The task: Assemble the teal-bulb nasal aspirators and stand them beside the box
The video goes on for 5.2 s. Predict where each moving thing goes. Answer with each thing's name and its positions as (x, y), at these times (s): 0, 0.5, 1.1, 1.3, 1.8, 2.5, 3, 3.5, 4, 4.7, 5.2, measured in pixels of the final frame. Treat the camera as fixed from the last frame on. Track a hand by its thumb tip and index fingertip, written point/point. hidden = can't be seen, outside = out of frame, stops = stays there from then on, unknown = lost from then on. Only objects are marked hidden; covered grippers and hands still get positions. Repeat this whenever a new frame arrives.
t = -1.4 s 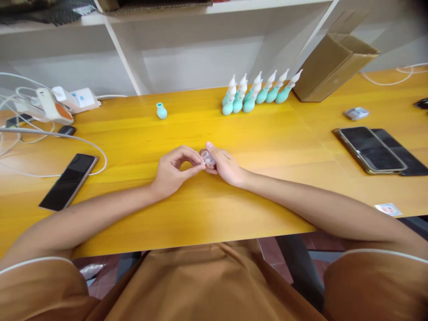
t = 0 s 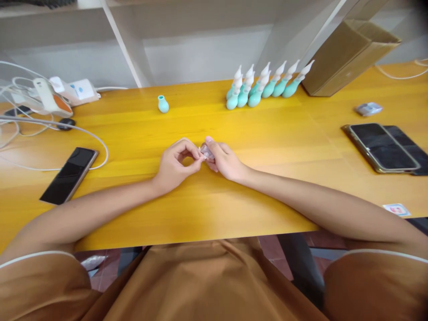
clear plastic aspirator chamber: (207, 152) (206, 153) (204, 154) (205, 154) (205, 153) (204, 153) (207, 154) (206, 153) (223, 131) (215, 146) (210, 161)
left hand: (204, 159)/(197, 161) (205, 160)/(197, 161) (203, 161)/(198, 161) (202, 161)/(200, 160) (202, 162)/(202, 161) (204, 160)/(198, 159) (204, 159)/(199, 157) (207, 159)/(199, 158) (195, 153)/(200, 143) (200, 155)/(201, 154) (209, 167)/(198, 159)
right hand: (208, 132)/(208, 161) (207, 134)/(209, 161) (205, 140)/(207, 163) (204, 141)/(205, 162) (204, 141)/(206, 163) (206, 139)/(206, 162) (208, 136)/(209, 162) (208, 138)/(209, 163) (223, 113)/(226, 138) (214, 127)/(221, 152) (210, 148)/(210, 162)

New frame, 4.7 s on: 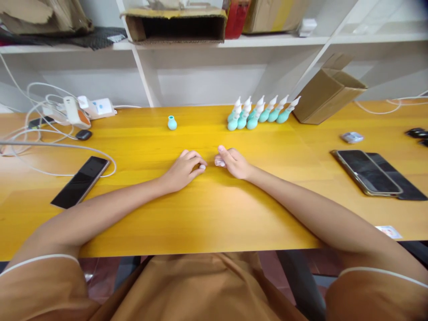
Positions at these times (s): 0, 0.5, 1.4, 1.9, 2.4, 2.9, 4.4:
clear plastic aspirator chamber: (219, 161) (214, 175) (217, 175) (221, 189) (217, 177) (214, 173) (202, 157)
white nozzle tip: (202, 167) (206, 172) (212, 175) (216, 189) (211, 176) (209, 172) (212, 150)
left hand: (205, 169)/(205, 168) (214, 181)/(203, 173) (217, 172)/(207, 180) (225, 186)/(211, 193) (214, 180)/(208, 184) (209, 178)/(208, 176) (193, 151)/(194, 151)
right hand: (219, 146)/(224, 167) (215, 164)/(213, 176) (217, 168)/(219, 174) (218, 199)/(228, 186) (219, 159)/(215, 183) (213, 151)/(216, 178) (208, 164)/(195, 144)

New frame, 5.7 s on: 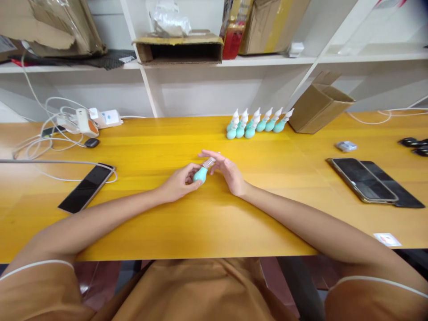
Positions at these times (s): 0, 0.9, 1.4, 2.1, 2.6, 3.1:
teal rubber bulb: (200, 176) (201, 180) (202, 180) (206, 184) (208, 180) hidden
clear plastic aspirator chamber: (209, 163) (214, 172) (216, 173) (220, 177) (221, 170) hidden
left hand: (204, 183)/(203, 172) (204, 188)/(208, 174) (208, 193)/(202, 177) (209, 196)/(202, 182) (207, 187)/(200, 173) (204, 182)/(196, 178)
right hand: (225, 159)/(202, 154) (220, 161)/(207, 173) (221, 161)/(208, 171) (222, 165)/(207, 173) (226, 155)/(210, 165) (274, 112)/(275, 120)

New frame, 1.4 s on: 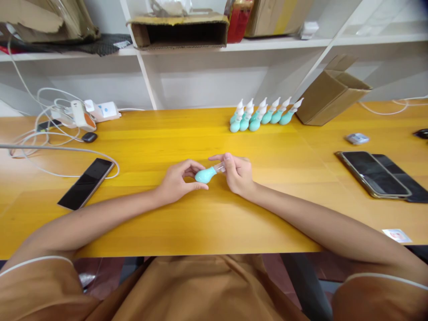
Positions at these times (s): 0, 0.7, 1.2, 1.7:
left hand: (211, 189)/(204, 172) (212, 192)/(204, 177) (210, 183)/(202, 168) (206, 177)/(198, 173)
right hand: (225, 155)/(210, 165) (226, 159)/(209, 168) (230, 148)/(213, 160) (282, 102)/(281, 111)

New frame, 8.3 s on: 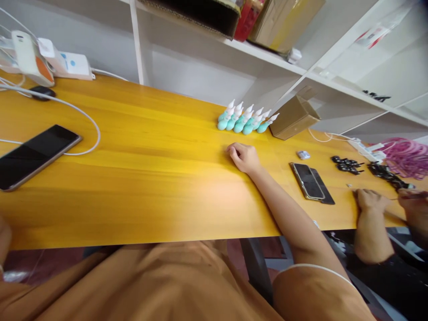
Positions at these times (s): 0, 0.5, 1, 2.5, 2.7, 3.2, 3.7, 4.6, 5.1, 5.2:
teal rubber bulb: hidden hidden hidden (174, 159) (174, 161) (176, 168) (175, 172) (176, 177) stops
clear plastic aspirator chamber: hidden hidden hidden (188, 154) (187, 158) (187, 167) (187, 171) (187, 178) stops
white nozzle tip: hidden hidden hidden (195, 151) (193, 156) (193, 168) (193, 171) (192, 180) hidden hidden
right hand: (229, 148)/(226, 153) (250, 135)/(243, 138) unknown

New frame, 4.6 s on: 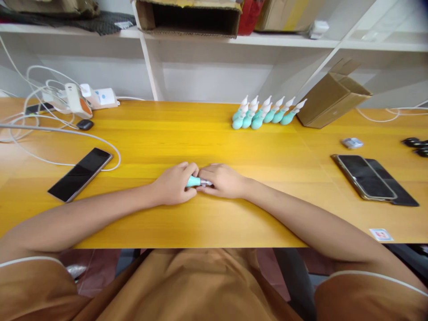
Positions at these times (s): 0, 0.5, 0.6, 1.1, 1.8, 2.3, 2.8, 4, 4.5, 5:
clear plastic aspirator chamber: (204, 183) (204, 183) (204, 183) (203, 184) (204, 183) (203, 182) (204, 182) (204, 174) stops
right hand: (195, 190)/(198, 184) (192, 190)/(196, 182) (193, 191)/(195, 182) (198, 190)/(197, 184) (194, 190)/(200, 185) (196, 189)/(202, 185) (202, 188)/(204, 186) (204, 180)/(204, 177) (203, 183)/(203, 179) (204, 180)/(204, 179)

